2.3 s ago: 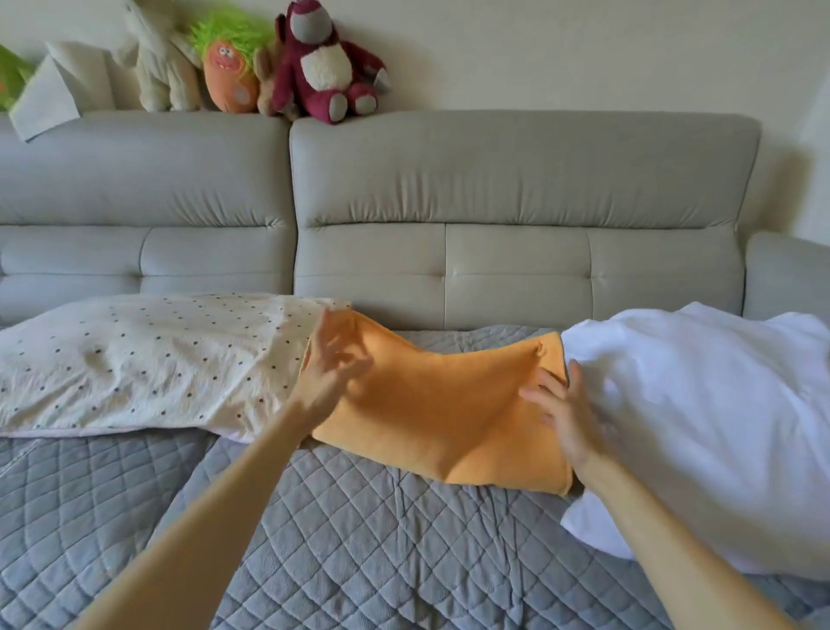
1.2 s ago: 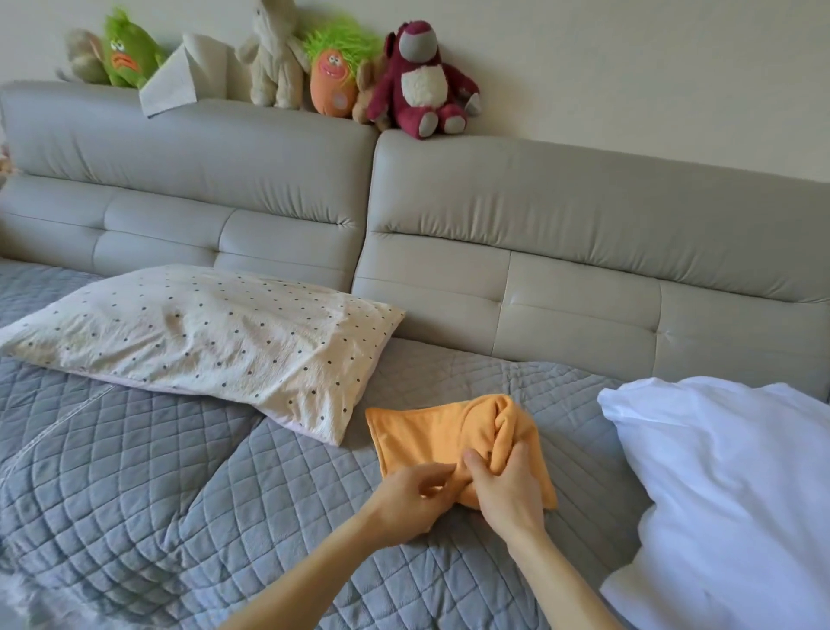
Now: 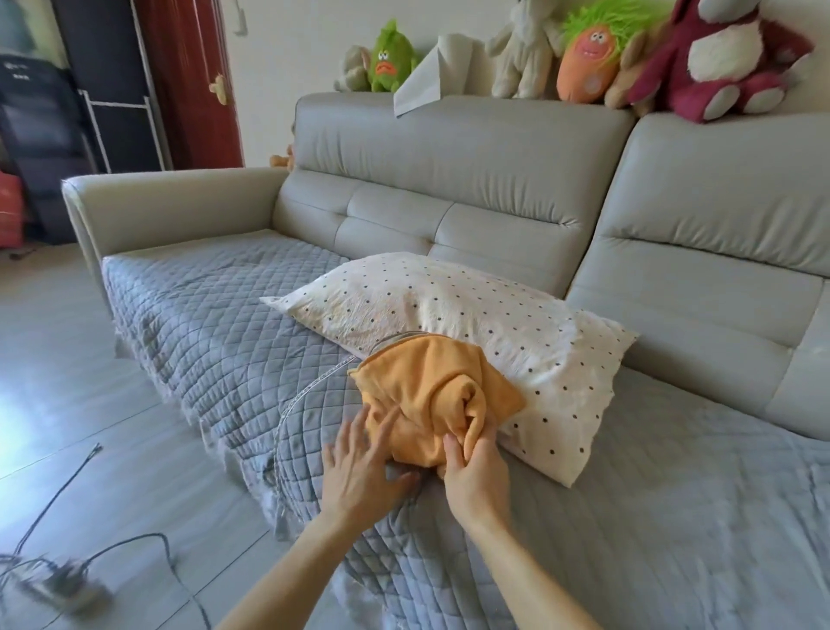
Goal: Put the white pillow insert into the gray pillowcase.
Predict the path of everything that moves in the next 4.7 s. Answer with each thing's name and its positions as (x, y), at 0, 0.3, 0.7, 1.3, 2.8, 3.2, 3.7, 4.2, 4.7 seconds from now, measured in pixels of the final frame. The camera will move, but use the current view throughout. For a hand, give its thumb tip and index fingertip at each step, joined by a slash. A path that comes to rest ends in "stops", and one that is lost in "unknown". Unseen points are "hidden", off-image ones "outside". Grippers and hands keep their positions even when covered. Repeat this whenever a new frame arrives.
orange folded pillowcase: (431, 396) (441, 397) (444, 436) (605, 514) stops
left hand: (422, 475)/(395, 411) (313, 413)/(348, 384) (339, 436)/(360, 387) (616, 573)/(623, 538) unknown
right hand: (448, 433)/(466, 412) (549, 467)/(504, 434) (507, 548)/(502, 491) outside/(743, 611) unknown

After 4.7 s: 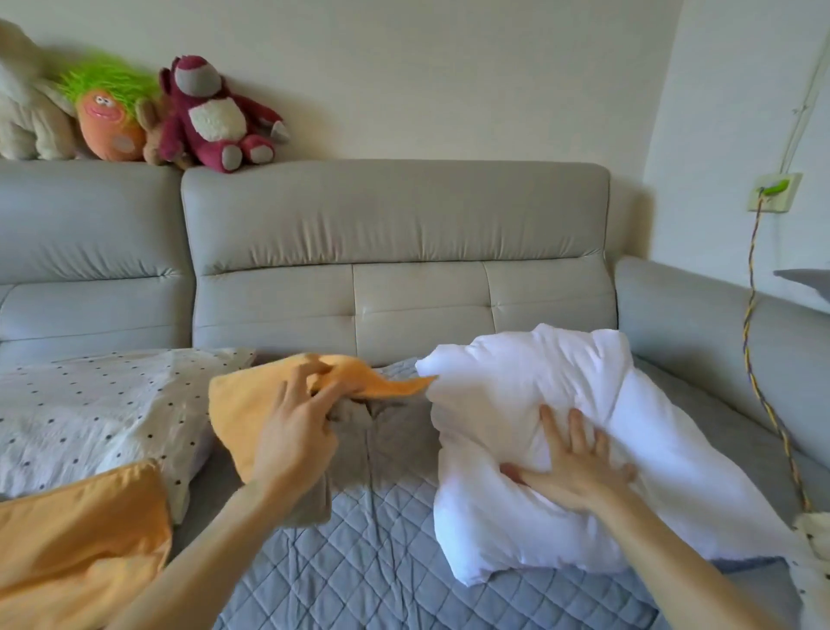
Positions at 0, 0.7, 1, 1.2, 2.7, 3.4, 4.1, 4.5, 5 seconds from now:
gray and orange zippered pillowcase: (292, 416) (334, 485) (364, 474) (367, 478) (365, 483) (366, 459) (378, 532) stops
white pillow insert: (577, 448) (676, 418) (705, 463) (691, 460) (626, 421) stops
left hand: (316, 424)/(353, 379) (377, 516)/(408, 466) (413, 501)/(447, 452) (418, 504)/(446, 448) (268, 348)/(258, 358) (252, 381)/(255, 358) (260, 568)/(272, 543) (263, 552)/(269, 552) (258, 558)/(270, 557)
right hand: (502, 459)/(549, 403) (682, 370)/(683, 347) (654, 446)/(669, 422) (634, 428)/(652, 402) (486, 347)/(497, 358) (427, 362)/(434, 350) (373, 559)/(359, 537) (349, 573)/(322, 564) (278, 539)/(272, 529)

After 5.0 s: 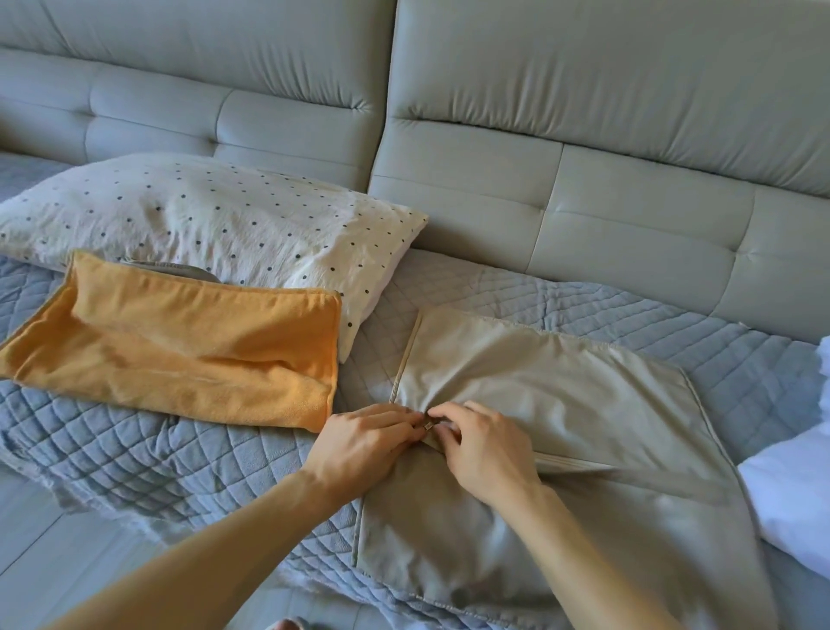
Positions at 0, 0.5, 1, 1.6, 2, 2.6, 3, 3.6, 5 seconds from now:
gray and orange zippered pillowcase: (545, 468) (552, 465) (555, 474) (567, 468) (565, 477) (557, 461) (556, 412) (567, 363) (590, 405)
white pillow insert: (798, 481) (798, 481) (798, 481) (798, 481) (798, 481) (798, 481) (798, 481) (798, 481) outside
left hand: (414, 433)/(423, 437) (409, 433)/(420, 438) (437, 427)/(449, 404) (568, 518)/(587, 497) (565, 554)/(573, 544) (453, 369)/(428, 337) (464, 299)/(473, 286) (535, 324)/(527, 317) (547, 429)/(535, 390)
right hand: (435, 423)/(427, 409) (459, 423)/(456, 421) (597, 453)/(603, 456) (763, 496)/(750, 493) (742, 484)/(742, 486) (701, 455)/(701, 445) (728, 386)/(717, 359) (621, 372)/(617, 358) (798, 493)/outside

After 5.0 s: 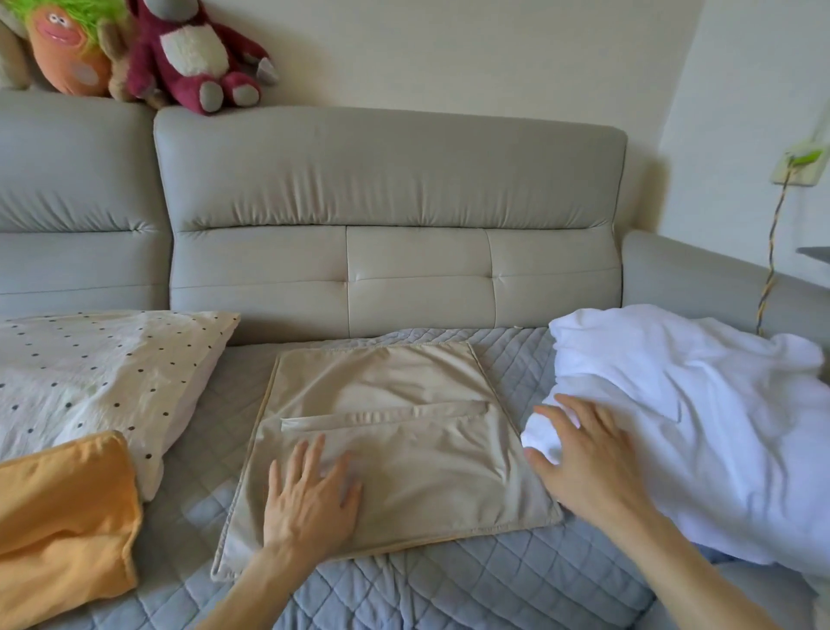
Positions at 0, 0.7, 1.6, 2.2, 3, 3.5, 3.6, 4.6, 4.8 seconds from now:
white pillow insert: (694, 429) (695, 412) (452, 527) (452, 466) (517, 428) (530, 410) (527, 409) (449, 510) (404, 426)
left hand: (362, 476)/(352, 445) (433, 352)/(445, 376) (309, 417)/(297, 432) (279, 394)/(285, 352) (487, 295)/(488, 300) (492, 252)/(491, 274) (481, 256)/(486, 268) (363, 395)/(343, 399) (371, 281)/(342, 254)
right hand: (524, 447)/(536, 398) (634, 405)/(629, 367) (502, 426)/(519, 411) (556, 339)/(551, 352) (599, 292)/(596, 307) (567, 300)/(570, 296) (568, 299)/(575, 313) (533, 367)/(558, 377) (528, 352)/(546, 363)

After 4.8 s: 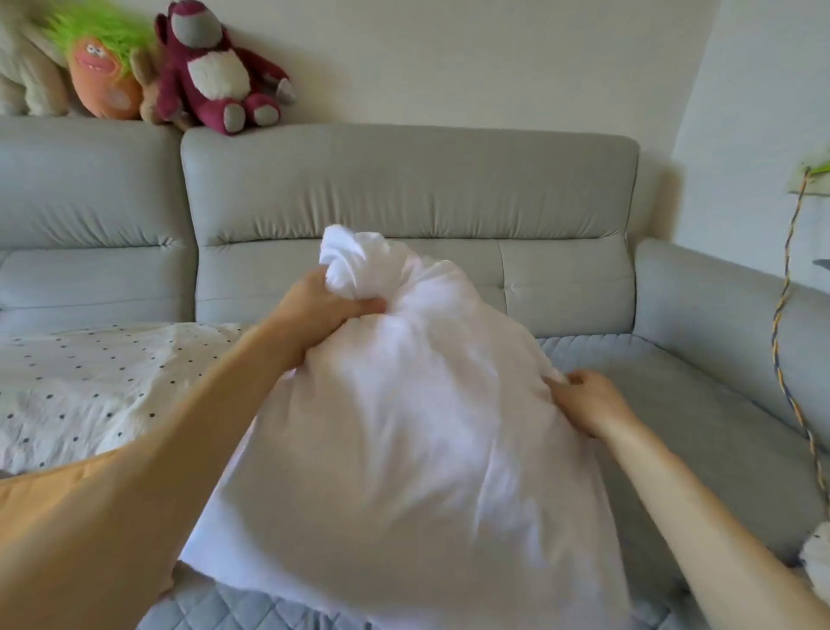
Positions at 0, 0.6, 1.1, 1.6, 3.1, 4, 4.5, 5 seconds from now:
white pillow insert: (421, 448) (440, 295) (497, 387) (511, 358) (447, 478) (439, 479) (450, 477) (447, 498)
left hand: (390, 306)/(362, 279) (497, 152)/(467, 87) (370, 287)/(291, 299) (410, 211)/(387, 212) (431, 456)/(421, 413) (428, 444)/(417, 402) (446, 431)/(434, 412) outside/(409, 512)
right hand: (539, 370)/(557, 381) (537, 162)/(566, 138) (580, 280)/(600, 260) (634, 225)/(659, 239) (481, 405)/(507, 442) (454, 409)/(455, 383) (479, 479)/(485, 482) (472, 554)/(488, 484)

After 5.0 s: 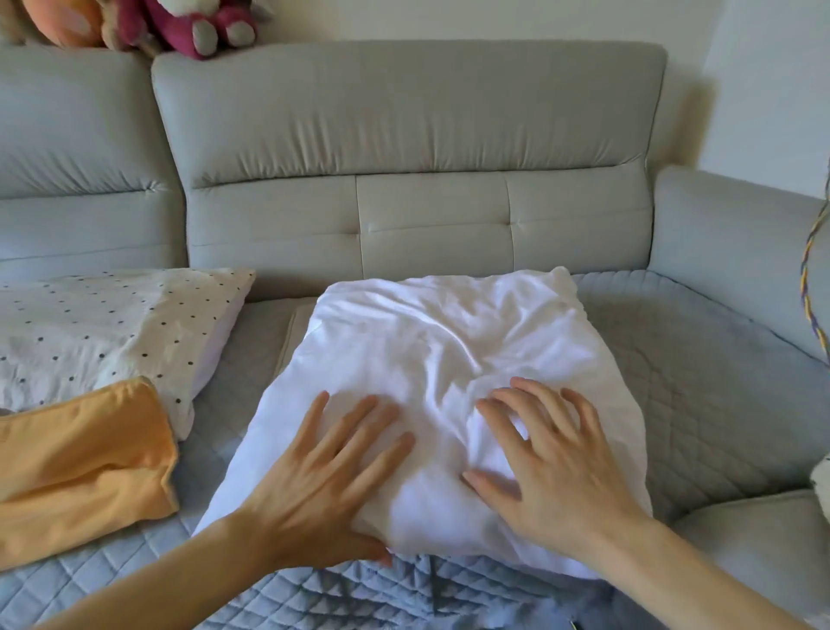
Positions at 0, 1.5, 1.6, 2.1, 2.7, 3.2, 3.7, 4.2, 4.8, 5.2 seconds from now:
gray and orange zippered pillowcase: (296, 331) (296, 331) (296, 331) (296, 331) (296, 331) (415, 354) (406, 360) (407, 360) (334, 325) (387, 323)
white pillow insert: (441, 422) (447, 426) (449, 421) (432, 433) (412, 488) (386, 455) (395, 453) (382, 451) (402, 380) (390, 391)
left hand: (395, 559)/(403, 437) (453, 378)/(435, 374) (439, 371)/(436, 377) (352, 371)/(316, 311) (412, 341)/(404, 310) (427, 368)/(417, 370) (447, 365)/(461, 372) (446, 358)/(440, 350) (420, 286)/(422, 291) (437, 292)/(445, 290)
right hand: (466, 474)/(485, 408) (461, 378)/(472, 368) (470, 383)/(473, 382) (509, 376)/(543, 312) (481, 343)/(511, 322) (466, 411)/(492, 375) (472, 407)/(496, 371) (470, 407)/(495, 369) (456, 306)/(444, 268) (444, 350)/(440, 320)

